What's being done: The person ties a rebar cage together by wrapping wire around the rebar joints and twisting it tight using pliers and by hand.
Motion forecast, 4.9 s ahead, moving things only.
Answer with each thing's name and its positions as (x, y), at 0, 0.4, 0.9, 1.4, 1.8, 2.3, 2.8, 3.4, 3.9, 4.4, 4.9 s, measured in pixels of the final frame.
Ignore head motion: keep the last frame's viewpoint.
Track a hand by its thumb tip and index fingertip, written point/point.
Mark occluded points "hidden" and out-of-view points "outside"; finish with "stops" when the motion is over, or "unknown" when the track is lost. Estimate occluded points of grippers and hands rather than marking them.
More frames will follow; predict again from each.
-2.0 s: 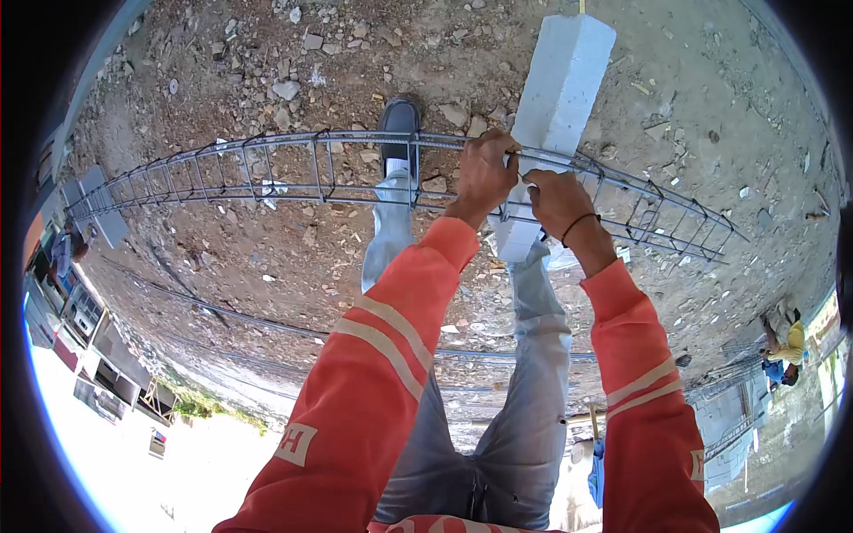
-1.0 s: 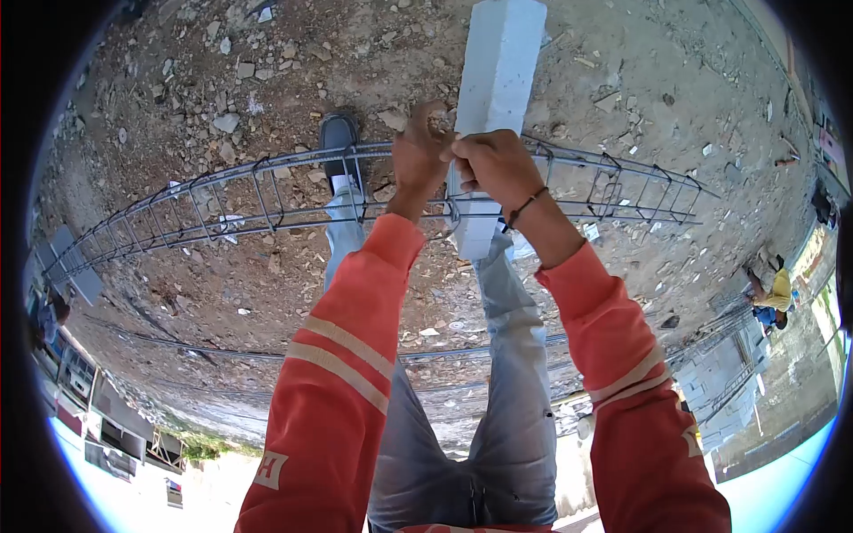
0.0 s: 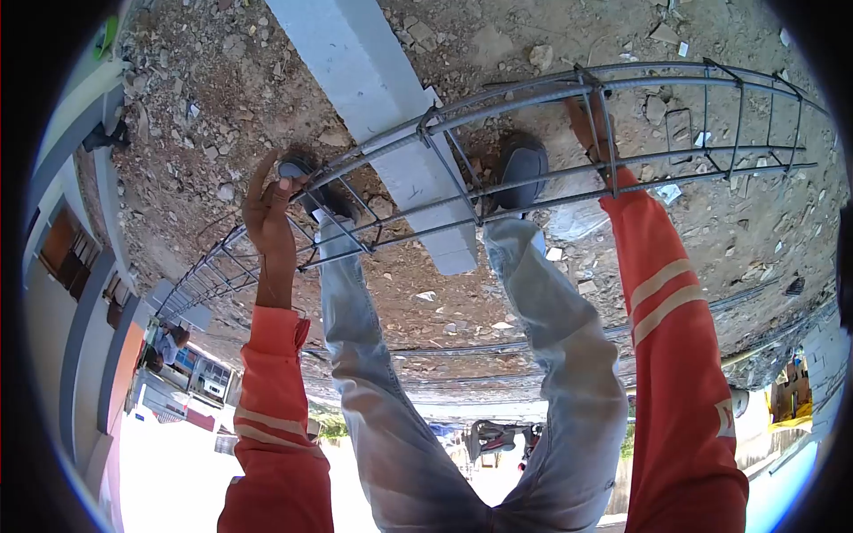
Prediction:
long-handled metal pliers: (536, 87) (554, 133) (634, 357) (165, 365) (206, 219) (229, 205) (231, 188) (233, 195) (249, 174) (250, 182) (255, 183)
thin tie wire: hidden hidden hidden hidden (246, 175) (264, 146) (275, 131) (265, 120) (246, 103) (243, 109) (240, 112)
left hand: (288, 175)/(275, 153) (293, 171)/(280, 151) (270, 207)/(268, 181) (189, 306)/(208, 310) (292, 248)/(283, 231) (313, 198)/(312, 198) (316, 194)/(318, 193) (321, 192)/(321, 193) (315, 193)/(318, 193) stops
right hand: (564, 97)/(583, 86) (589, 114)/(607, 110) (653, 304)/(653, 293) (358, 321)/(306, 255) (316, 111)/(307, 108) (288, 119)/(286, 121) (261, 115)/(272, 116) (264, 126)/(274, 120) (245, 97)/(263, 101) (239, 123)/(256, 107) (242, 126)/(254, 108)

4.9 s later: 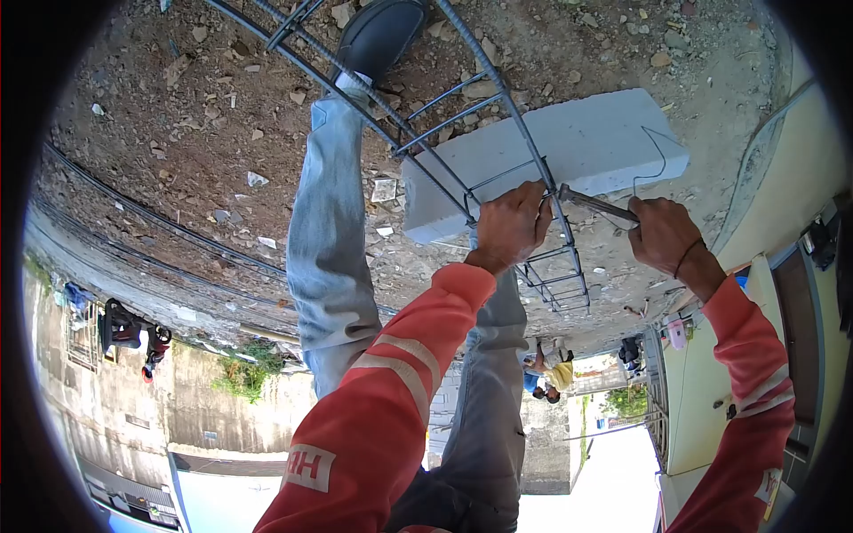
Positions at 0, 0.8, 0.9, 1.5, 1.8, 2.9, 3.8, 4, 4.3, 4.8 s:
long-handled metal pliers: (606, 209) (605, 229) (611, 221) (613, 209) (611, 208) (608, 198) (604, 213) (607, 226) (614, 236) (623, 241)
thin tie wire: (645, 173) (597, 262) (607, 250) (606, 251) (608, 256) (620, 239) (633, 167) (625, 190) (635, 195) (643, 213)
left hand: (547, 200)/(542, 191) (545, 200)/(542, 191) (546, 203)/(541, 192) (551, 200)/(542, 191) (551, 200)/(543, 190) (547, 197)/(545, 192) (546, 197)/(543, 190) (543, 200)/(542, 192) (561, 241)/(546, 227) (579, 168)/(594, 181)
right hand: (643, 228)/(641, 217) (630, 283)/(629, 249) (651, 272)/(647, 234) (661, 231)/(658, 216) (659, 228)/(657, 216) (661, 210)/(655, 199) (650, 247)/(649, 219) (638, 272)/(644, 254) (666, 242)/(641, 259) (666, 232)/(638, 254)

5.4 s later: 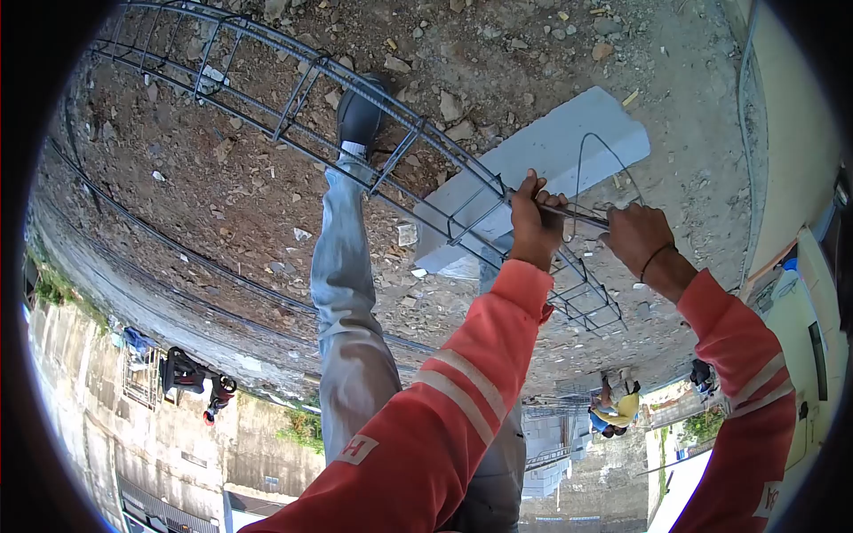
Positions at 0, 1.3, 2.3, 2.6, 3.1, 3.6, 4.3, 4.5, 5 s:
long-handled metal pliers: (576, 215) (262, 251) (362, 404) (447, 318) (527, 251) stops
thin tie wire: (594, 137) hidden (350, 402) (353, 382) (359, 345) (290, 313) (374, 336) (365, 326) (360, 186)
left hand: (527, 179)/(536, 184) (288, 249)/(287, 200) (420, 354)/(410, 360) (406, 286)/(407, 298) (383, 295)/(390, 306) (372, 180)/(385, 209) (403, 286)/(394, 284) (391, 255)/(386, 261) (393, 133)/(393, 117)
right hand: (612, 238)/(621, 224) (284, 323)/(272, 312) (349, 430)/(338, 423) (415, 354)/(418, 346) (473, 287)/(495, 286) (308, 341)/(281, 329) (390, 342)/(374, 324) (377, 338)/(371, 316) (361, 189)/(360, 181)

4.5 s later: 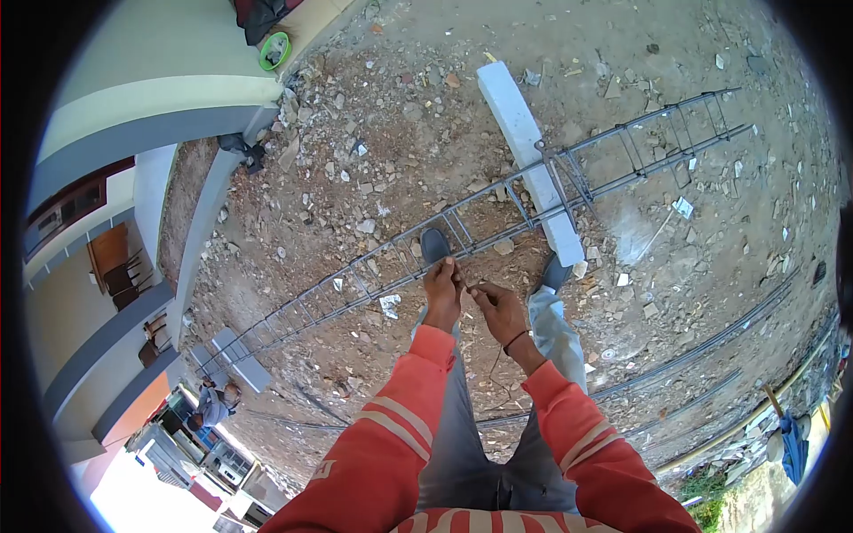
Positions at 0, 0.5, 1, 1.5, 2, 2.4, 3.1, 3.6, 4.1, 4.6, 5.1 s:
thin tie wire: (480, 298) (444, 254) (448, 225) (445, 227) (447, 234) (454, 222) (447, 189) (454, 182) (466, 192) (465, 200) (457, 207)
left hand: (449, 254)/(454, 260) (421, 224)/(419, 221) (443, 206)/(442, 207) (445, 206)/(442, 209) (442, 207)/(438, 210) (441, 207)/(439, 208) (445, 209)/(443, 205) (443, 208)/(442, 204) (446, 208)/(443, 202) (447, 212)/(441, 205) (450, 213)/(453, 209)
right hand: (473, 292)/(474, 290) (453, 256)/(454, 255) (446, 229)/(451, 229) (448, 228)/(442, 228) (449, 229)/(443, 231) (456, 219)/(454, 230) (443, 151)/(456, 164) (454, 158)/(455, 158) (485, 174)/(484, 174) (488, 195)/(489, 191) (462, 223)/(457, 210)

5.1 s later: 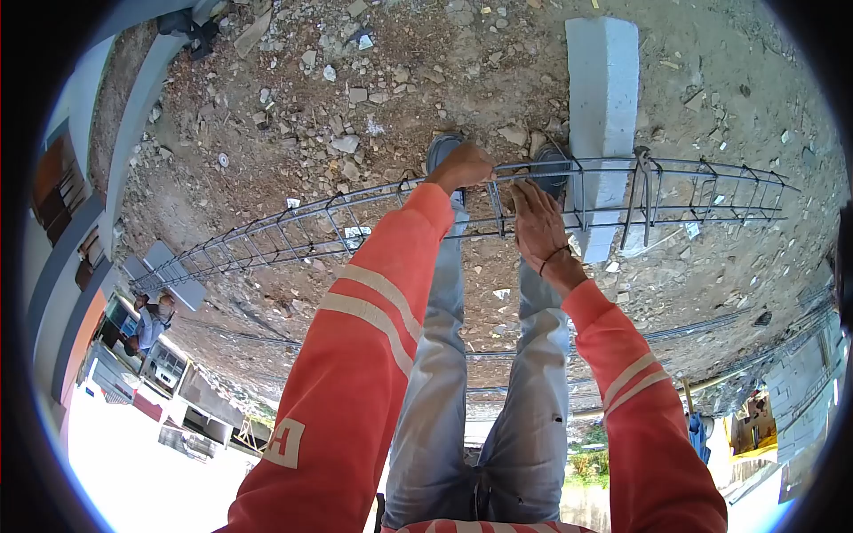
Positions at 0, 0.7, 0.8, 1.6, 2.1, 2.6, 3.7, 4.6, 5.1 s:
thin tie wire: (509, 179) (510, 177) (508, 177) (507, 183) (504, 200) (507, 211) (488, 240) (493, 191) (480, 177)
left hand: (493, 180)/(494, 170) (490, 180)/(500, 166) (491, 181)/(501, 166) (489, 175)/(487, 177) (490, 172)/(480, 171) (493, 175)/(482, 175) (493, 173)/(483, 171) (487, 181)/(484, 176) (479, 196)/(482, 181)
right hand: (519, 211)/(516, 190) (511, 204)/(516, 165) (508, 204)/(511, 166) (508, 208)/(515, 185) (517, 220)/(522, 210) (524, 235)/(529, 235) (478, 273)/(480, 272) (500, 193)/(500, 186) (491, 182)/(497, 179)

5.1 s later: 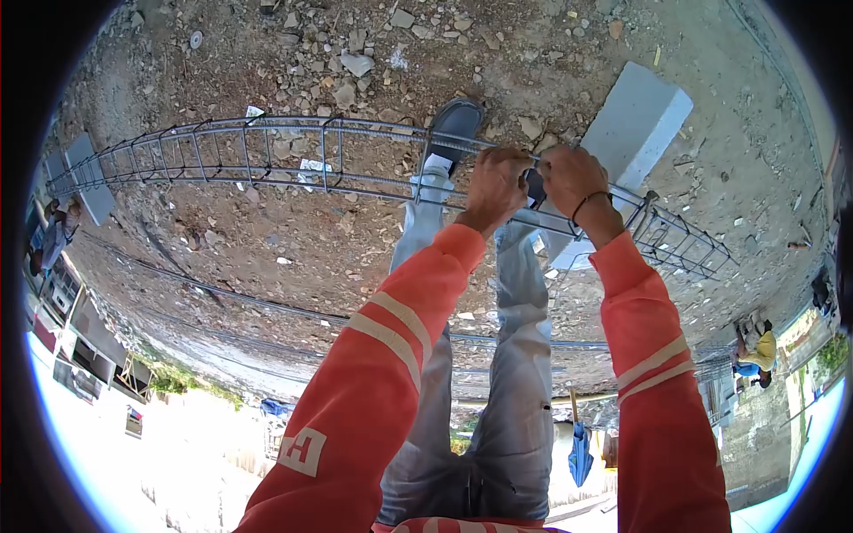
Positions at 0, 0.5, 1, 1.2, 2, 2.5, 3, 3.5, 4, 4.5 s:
long-handled metal pliers: (637, 219) (637, 219) (637, 219) (634, 225) (619, 193) (590, 152) (581, 146) (580, 175) (572, 136) (568, 198)
thin tie wire: (533, 160) (548, 180) (569, 192) hidden hidden hidden hidden (571, 123) (570, 169) (545, 208)
left hand: (523, 177)/(532, 165) (539, 160)/(524, 146) (542, 164)/(535, 131) (539, 161)/(528, 131) (531, 171)/(528, 177) (525, 170)/(522, 169) (525, 170)/(525, 171) (524, 173)/(527, 174) (519, 173)/(523, 169) (521, 171)/(530, 176)
right hand: (545, 171)/(548, 169) (551, 191)/(552, 191) (600, 203)/(596, 198) (627, 229)/(653, 220) (622, 212)/(625, 192) (598, 156)/(579, 135) (592, 144)/(568, 126) (585, 164)/(575, 145) (594, 127)/(566, 113) (568, 208)/(573, 194)

